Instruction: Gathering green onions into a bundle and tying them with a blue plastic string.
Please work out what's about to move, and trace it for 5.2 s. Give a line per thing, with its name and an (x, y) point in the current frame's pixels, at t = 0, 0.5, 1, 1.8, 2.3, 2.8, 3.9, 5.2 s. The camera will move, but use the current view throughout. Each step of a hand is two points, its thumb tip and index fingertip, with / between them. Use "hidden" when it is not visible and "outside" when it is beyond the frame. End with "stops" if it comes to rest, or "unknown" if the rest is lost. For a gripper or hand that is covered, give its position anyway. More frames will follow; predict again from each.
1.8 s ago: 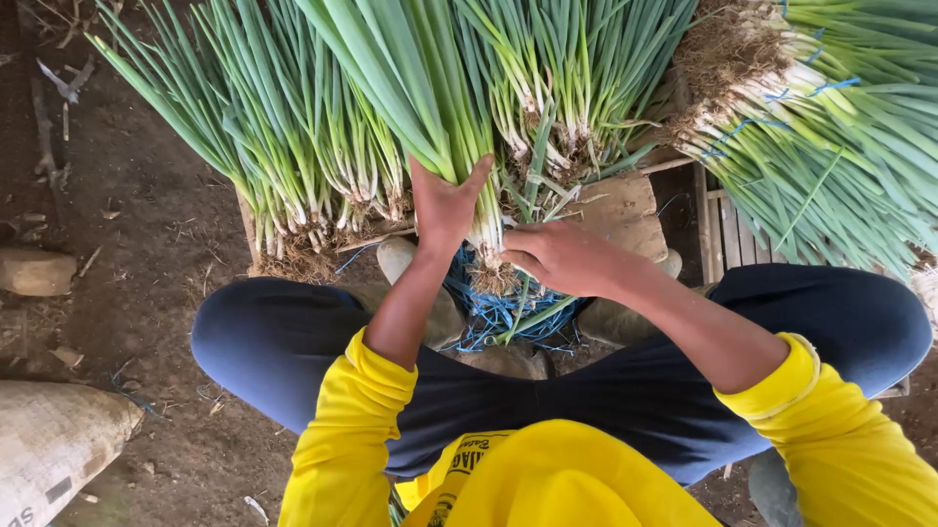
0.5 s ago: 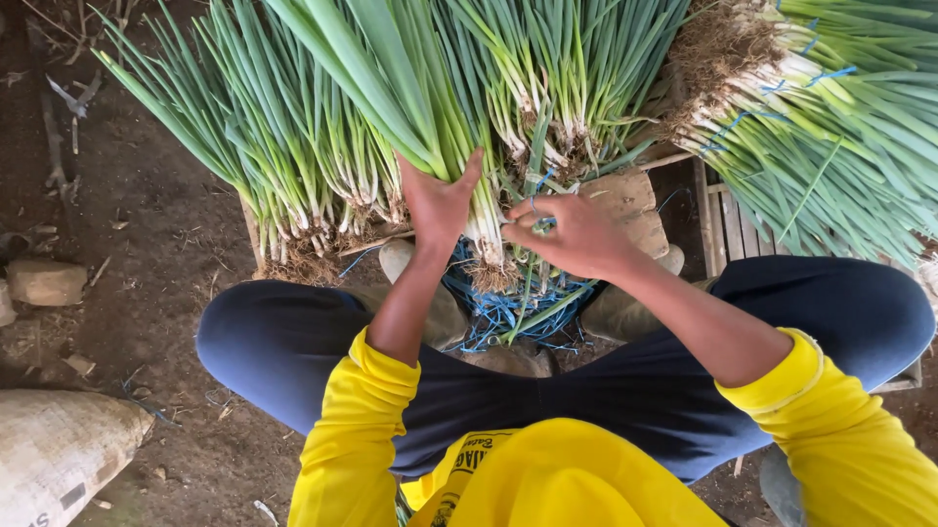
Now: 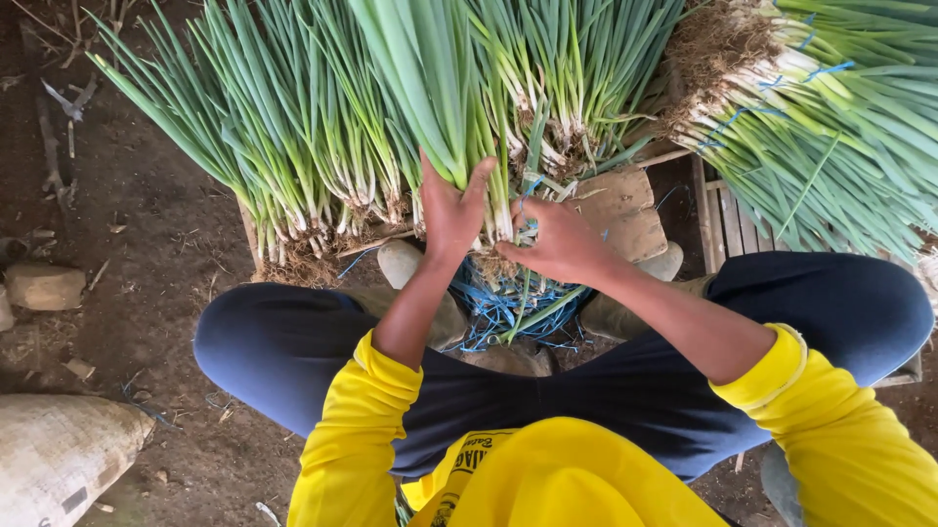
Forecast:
bunch of green onions: (447, 114) (445, 113) (417, 126) (437, 119) (448, 122) (449, 120) (411, 121) (404, 135)
left hand: (490, 157)/(417, 139) (460, 150)/(429, 153) (410, 138)/(431, 147) (472, 178)/(451, 157) (486, 168)/(424, 139) (498, 167)/(427, 140) (456, 149)/(429, 149) (462, 166)/(427, 146)
right hand: (502, 251)/(517, 224) (526, 229)/(517, 209) (529, 225)/(496, 206) (532, 239)/(521, 225) (509, 228)/(519, 213) (517, 220)/(518, 207) (514, 219)/(521, 203) (503, 231)/(504, 218)

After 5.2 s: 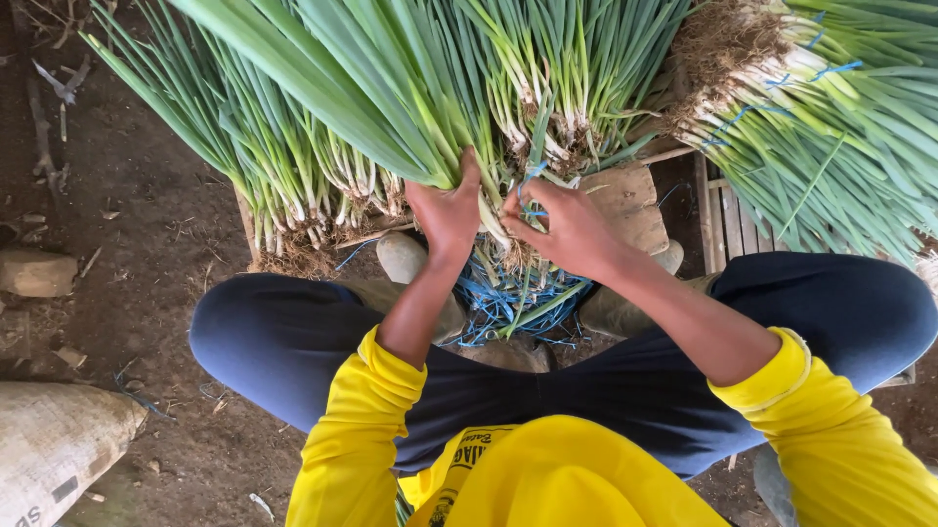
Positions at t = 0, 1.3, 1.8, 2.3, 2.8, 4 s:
bunch of green onions: (410, 120) (412, 104) (419, 109) (445, 108) (424, 105) (407, 127)
left hand: (469, 154)/(434, 132) (452, 132)/(429, 142) (465, 125)/(445, 151) (489, 153)/(462, 121) (471, 136)/(423, 111) (468, 159)/(424, 125)
right hand: (510, 221)/(511, 209) (496, 304)/(512, 300) (511, 225)/(526, 232) (509, 261)/(515, 260) (514, 244)/(526, 255) (512, 202)/(526, 167)

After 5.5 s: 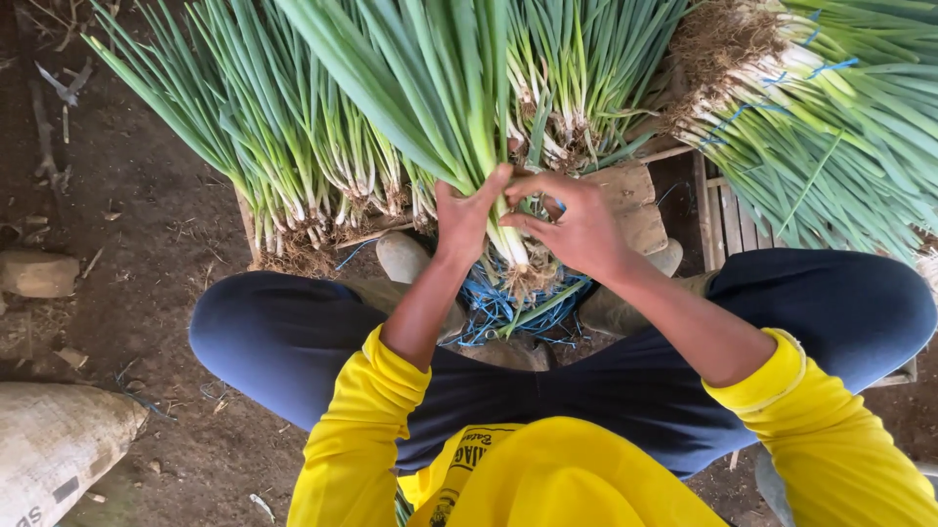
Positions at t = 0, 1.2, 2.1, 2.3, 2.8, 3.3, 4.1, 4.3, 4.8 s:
bunch of green onions: (451, 120) (446, 126) (440, 115) (445, 114) (446, 121) (455, 123) (423, 119) (424, 120) (448, 124)
left hand: (501, 180)/(490, 168) (483, 172)/(498, 141) (472, 159)/(465, 125) (477, 168)/(468, 144) (501, 147)/(461, 154) (494, 155)/(465, 154) (452, 147)/(467, 127) (455, 156)/(459, 132) (481, 156)/(493, 140)
right hand: (504, 210)/(507, 187) (510, 261)/(508, 257) (510, 250)/(516, 251) (513, 246)/(511, 248) (509, 251)/(511, 253) (502, 272)/(502, 276) (523, 255)/(527, 252) (515, 241)/(513, 242) (524, 219)/(514, 213)

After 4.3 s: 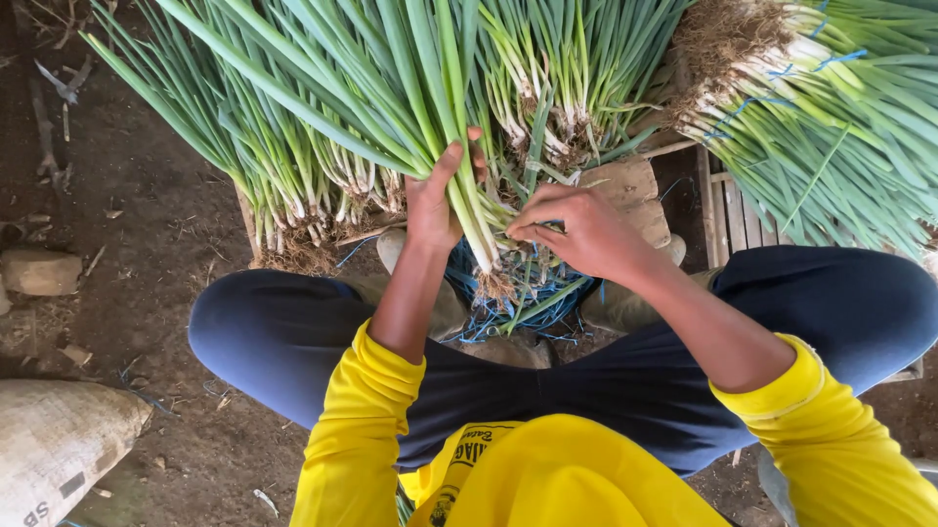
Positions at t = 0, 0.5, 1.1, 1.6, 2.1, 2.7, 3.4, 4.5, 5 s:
bunch of green onions: (422, 111) (446, 115) (462, 118) (466, 119) (467, 119) (468, 125) (466, 125) (464, 127) (458, 124)
left hand: (454, 148)/(458, 124) (480, 148)/(492, 132) (515, 182)/(488, 133) (523, 180)/(484, 127) (513, 168)/(496, 132) (533, 183)/(509, 136) (525, 190)/(498, 140) (525, 181)/(497, 138) (508, 172)/(491, 136)
right hand: (515, 234)/(513, 235) (524, 212)/(514, 206) (538, 206)/(531, 186) (535, 211)/(536, 207) (533, 182)/(528, 193) (524, 198)/(523, 195) (529, 203)/(528, 197) stops

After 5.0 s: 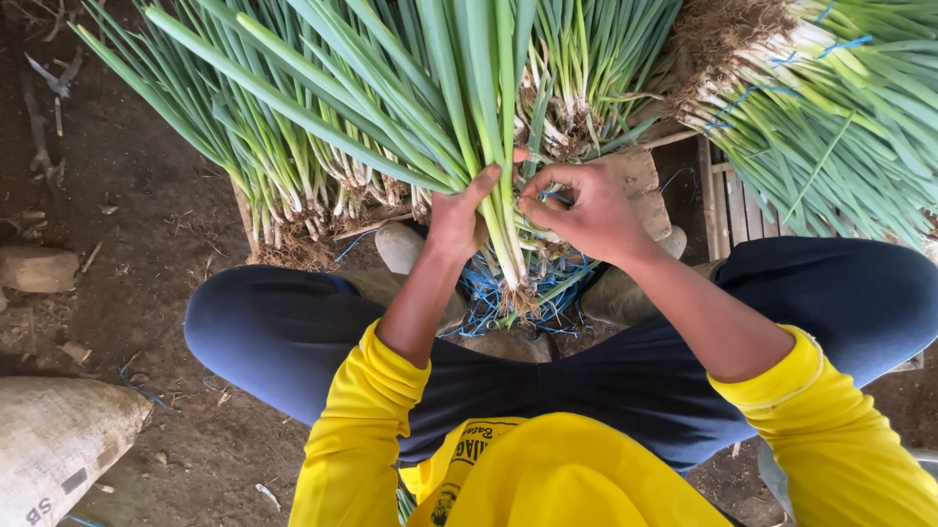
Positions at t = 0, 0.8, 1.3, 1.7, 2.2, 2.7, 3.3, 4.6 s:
bunch of green onions: (454, 123) (422, 118) (420, 124) (426, 122) (392, 114) (413, 120) (444, 127) (442, 129)
left hand: (505, 170)/(487, 135) (453, 134)/(481, 136) (452, 147)/(468, 138) (452, 141)/(482, 143) (414, 128)/(440, 129) (463, 127)/(485, 122) (479, 160)/(495, 145) (483, 165)/(500, 150)
right hand: (529, 199)/(522, 195) (509, 245)/(513, 239) (576, 145)/(598, 134) (506, 240)/(506, 237) (555, 299)/(535, 279) (561, 209)/(561, 194) (514, 210)/(516, 195) (522, 197)/(520, 208)

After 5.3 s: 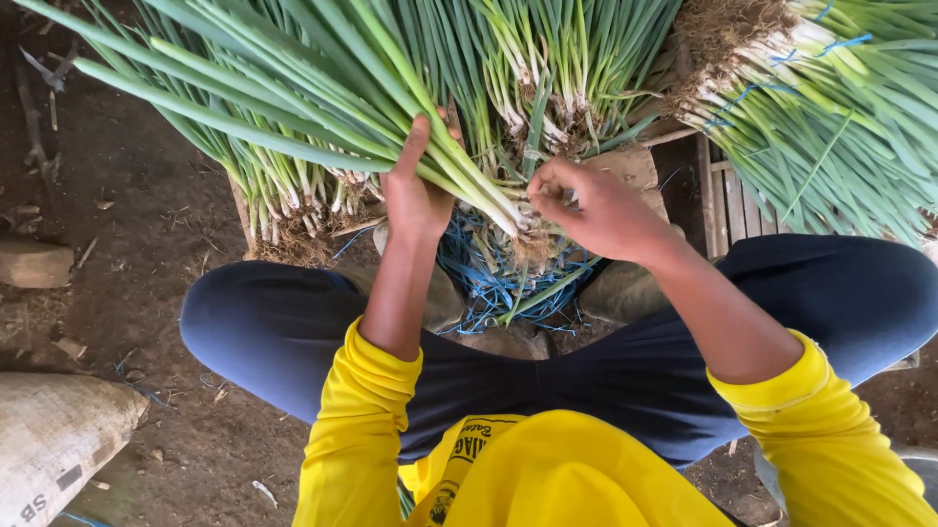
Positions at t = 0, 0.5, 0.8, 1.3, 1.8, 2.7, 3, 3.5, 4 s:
bunch of green onions: (378, 120) (403, 116) (380, 116) (438, 121) (449, 122) (426, 124) (419, 124) (423, 120) (405, 115)
left hand: (413, 114)/(435, 109) (460, 110)/(465, 111) (423, 110)/(449, 109) (520, 129)/(490, 133) (499, 182)/(467, 149) (493, 148)/(468, 133) (487, 113)/(451, 130) (475, 146)/(463, 115) (454, 134)/(445, 111)
right hand: (545, 202)/(535, 197) (562, 254)/(546, 258) (578, 253)/(571, 262) (539, 186)/(532, 182) (533, 184)/(529, 177) (522, 178)/(523, 176) (526, 192)/(528, 187) (527, 229)/(531, 230) (566, 258)/(575, 270)

